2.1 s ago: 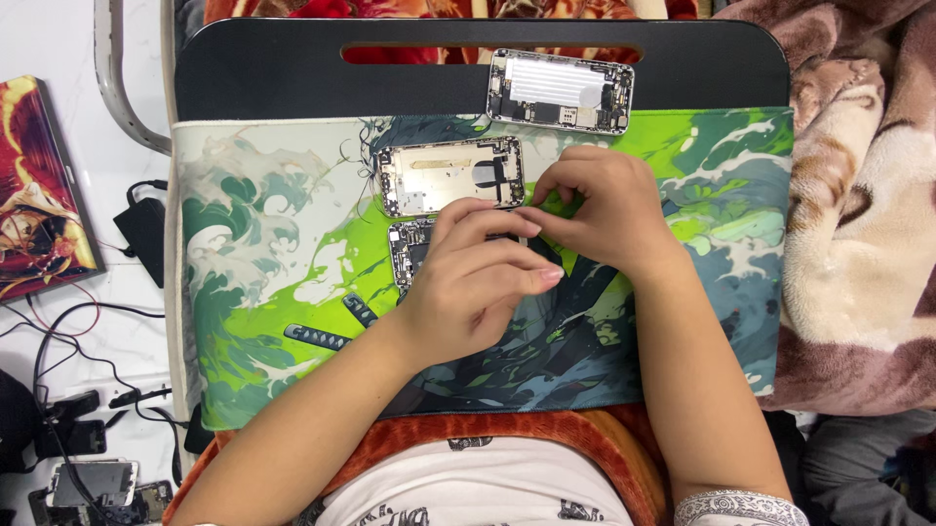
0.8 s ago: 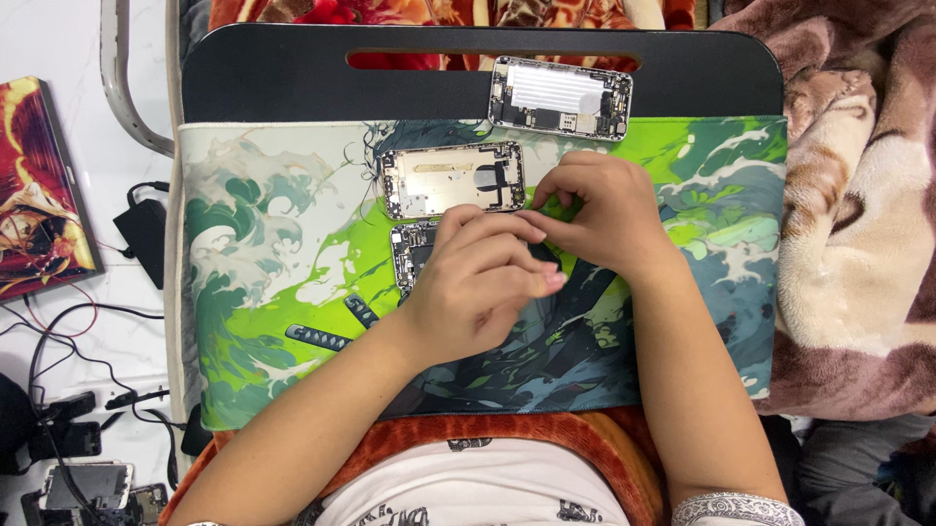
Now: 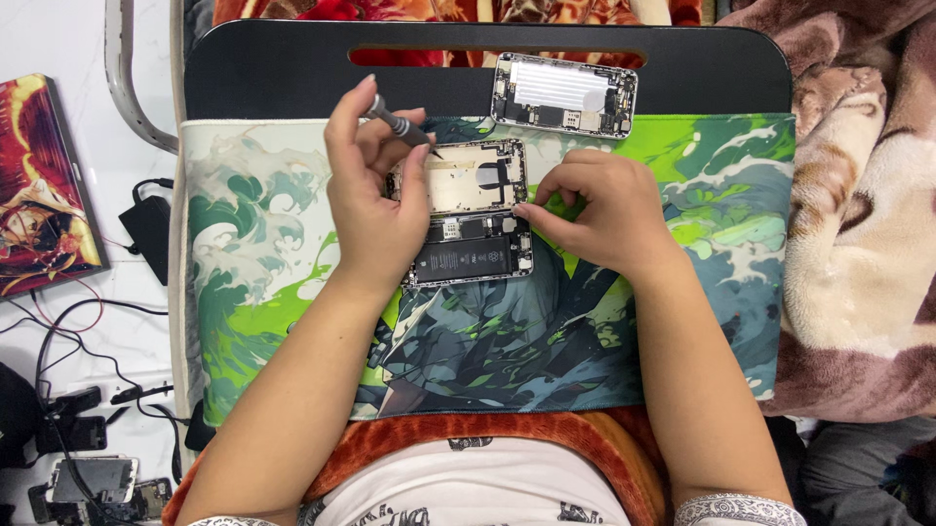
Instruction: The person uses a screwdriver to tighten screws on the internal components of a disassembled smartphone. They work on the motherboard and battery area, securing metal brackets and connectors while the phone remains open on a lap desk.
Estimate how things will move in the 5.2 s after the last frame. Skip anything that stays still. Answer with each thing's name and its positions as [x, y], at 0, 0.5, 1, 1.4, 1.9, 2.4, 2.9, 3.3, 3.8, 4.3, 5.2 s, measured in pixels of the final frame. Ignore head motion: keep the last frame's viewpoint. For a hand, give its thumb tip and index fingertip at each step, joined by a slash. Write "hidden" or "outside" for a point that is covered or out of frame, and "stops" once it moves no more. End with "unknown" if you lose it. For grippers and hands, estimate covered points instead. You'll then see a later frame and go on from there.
grey precision screwdriver: [404, 129] [448, 156] [466, 176] [468, 177] [480, 184] [479, 200] [488, 204] [492, 206] hidden hidden [429, 159]
left hand: [422, 149]/[372, 95] [461, 178]/[420, 124] [481, 200]/[449, 142] [485, 201]/[454, 141] [488, 206]/[469, 151] [492, 224]/[468, 170] [497, 227]/[486, 173] [502, 227]/[495, 173] [528, 250]/[528, 250] [515, 240]/[519, 246] [447, 183]/[410, 128]
right hand: [523, 213]/[547, 205] [498, 209]/[500, 188] [498, 209]/[502, 198] [498, 209]/[502, 198] [504, 212]/[504, 199] [533, 201]/[555, 194] [524, 219]/[550, 203] [526, 219]/[551, 205] [528, 218]/[551, 205] [531, 215]/[551, 203] [524, 217]/[551, 205]

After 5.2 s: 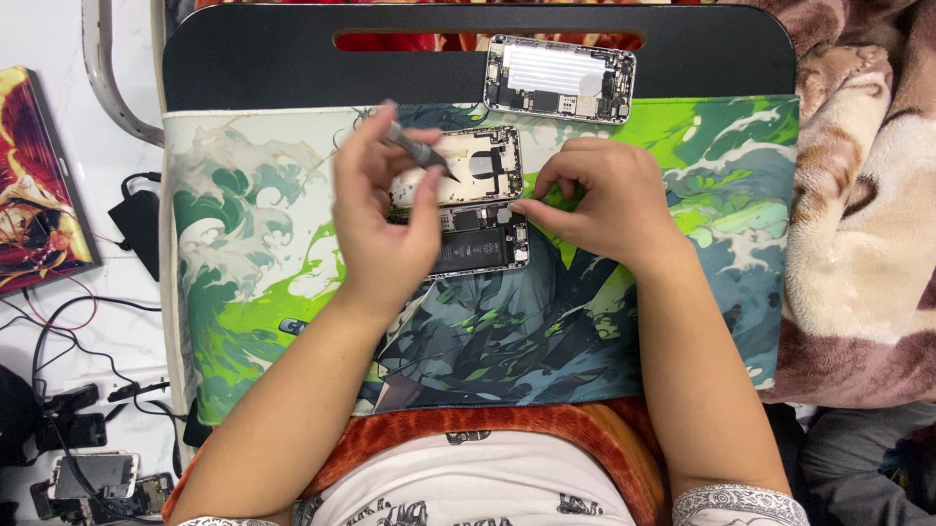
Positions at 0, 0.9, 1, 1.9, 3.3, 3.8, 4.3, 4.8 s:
grey precision screwdriver: [418, 150] [447, 158] [452, 161] [394, 131] [395, 140] [426, 141] [448, 165] [457, 172]
left hand: [438, 176]/[396, 118] [461, 178]/[427, 124] [467, 180]/[433, 129] [411, 148]/[363, 98] [413, 157]/[362, 108] [440, 159]/[402, 111] [464, 183]/[428, 132] [466, 188]/[450, 142]
right hand: [520, 209]/[548, 196] [489, 198]/[493, 181] [489, 199]/[493, 185] [493, 182]/[496, 178] [498, 168]/[499, 153] [492, 177]/[491, 165] [483, 192]/[488, 181] [487, 197]/[490, 185]

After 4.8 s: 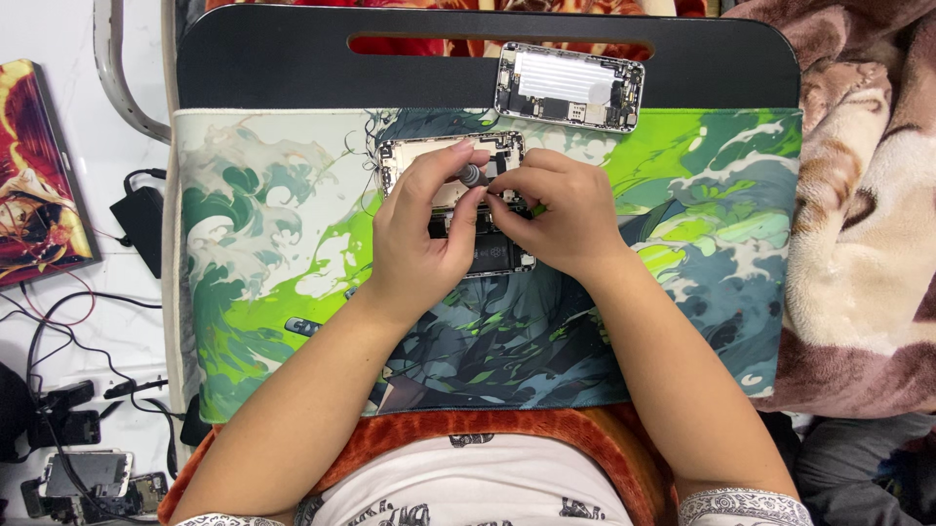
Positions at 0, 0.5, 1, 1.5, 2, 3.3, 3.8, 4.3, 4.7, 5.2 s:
grey precision screwdriver: [471, 175] [468, 173] [498, 218] [520, 240] [523, 239] hidden [403, 136] [446, 154] [462, 167] [489, 188]
left hand: [478, 191]/[466, 145] [479, 191]/[461, 142] [510, 239]/[494, 189] [532, 260]/[530, 211] [533, 260]/[533, 215] [534, 287]/[557, 281] [424, 157]/[377, 107] [461, 178]/[433, 125] [475, 185]/[448, 135] [495, 204]/[486, 165]
right hand: [495, 200]/[500, 188] [493, 204]/[495, 183] [535, 209]/[568, 199] [541, 211]/[562, 199] [539, 211]/[563, 201] [534, 210]/[563, 199] [530, 188]/[561, 196] [523, 192]/[534, 186] [503, 206]/[509, 188] [505, 209]/[510, 198]

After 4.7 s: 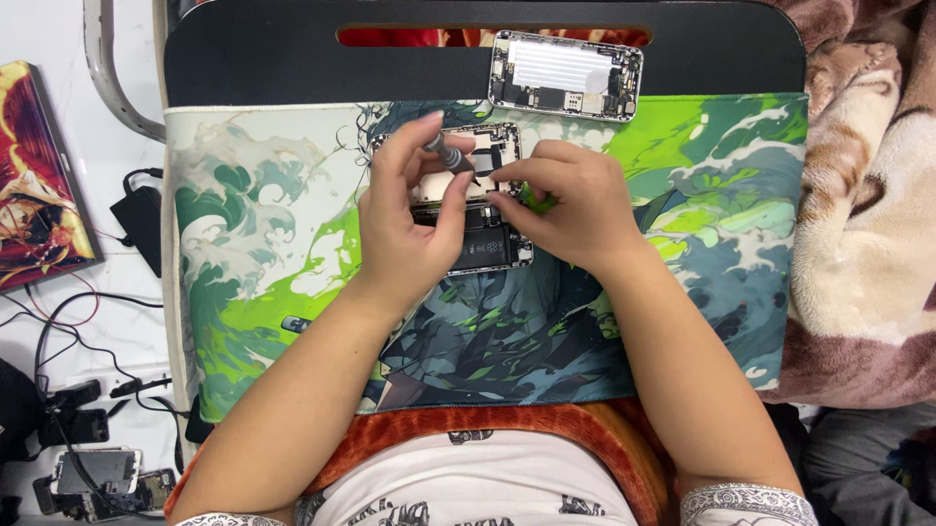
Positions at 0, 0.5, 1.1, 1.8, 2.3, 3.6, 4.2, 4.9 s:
grey precision screwdriver: [450, 158] [478, 180] [461, 185] hidden hidden [424, 152] [421, 155] [453, 176]
left hand: [465, 177]/[434, 125] [486, 196]/[473, 156] [475, 203]/[459, 152] [485, 208]/[495, 170] [487, 208]/[486, 207] [435, 173]/[405, 118] [443, 177]/[400, 124] [470, 195]/[438, 140]
right hand: [496, 198]/[501, 179] [499, 201]/[503, 189] [523, 189]/[544, 186] [518, 204]/[544, 198] [518, 202]/[544, 198] [517, 205]/[546, 201] [495, 200]/[498, 182] [486, 207]/[492, 199]

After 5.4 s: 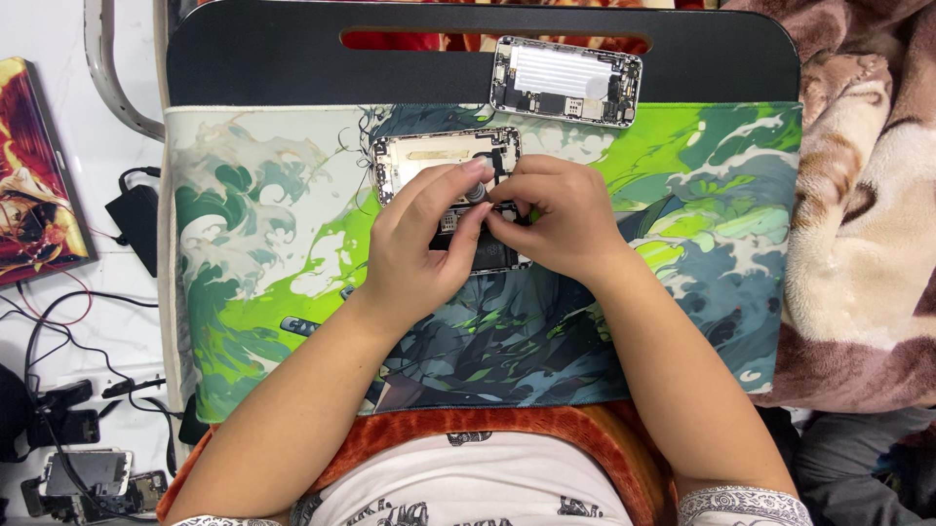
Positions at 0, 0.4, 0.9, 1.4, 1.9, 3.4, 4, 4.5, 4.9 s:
grey precision screwdriver: [475, 190] [467, 186] [454, 175] [457, 176] [409, 152] [515, 240] hidden hidden hidden
left hand: [486, 206]/[478, 165] [477, 202]/[460, 154] [469, 195]/[437, 136] [471, 195]/[440, 135] [427, 168]/[361, 112] [526, 259]/[529, 210] [537, 282]/[540, 286] [543, 284]/[539, 291] [539, 290]/[561, 267]
right hand: [494, 215]/[496, 199] [489, 214]/[495, 199] [487, 215]/[493, 202] [487, 212]/[493, 202] [533, 190]/[555, 188] [532, 213]/[550, 199] [524, 212]/[551, 198] stops

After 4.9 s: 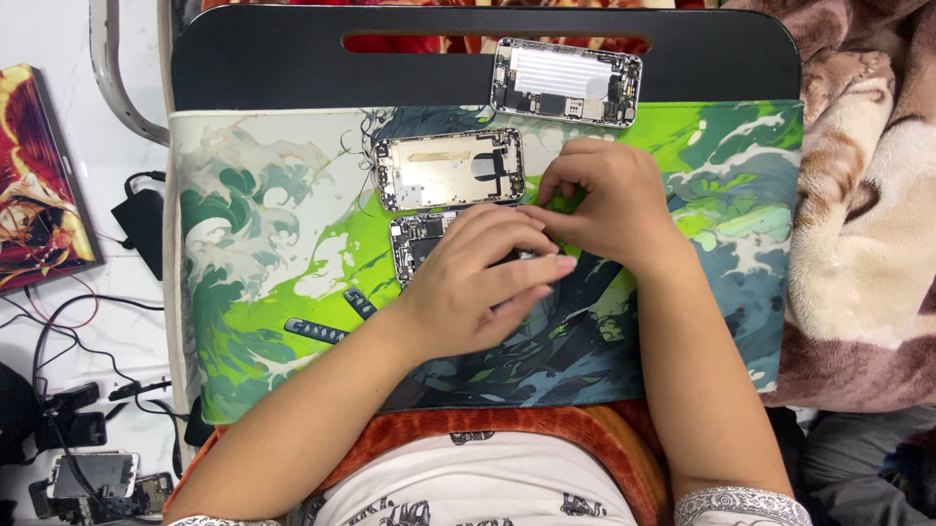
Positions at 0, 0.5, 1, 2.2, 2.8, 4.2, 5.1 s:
grey precision screwdriver: hidden [392, 132] [428, 157] [466, 191] [462, 190] [505, 217] [504, 217]
left hand: [541, 291]/[563, 268] [414, 151]/[366, 100] [445, 172]/[412, 117] [482, 206]/[463, 162] [481, 211]/[451, 160] [520, 237]/[508, 187] [518, 235]/[506, 184]
right hand: [525, 214]/[549, 200] [523, 207]/[552, 201] [527, 200]/[551, 198] [491, 218]/[495, 205] [524, 201]/[528, 181] [521, 211]/[546, 200] [521, 209]/[544, 198]

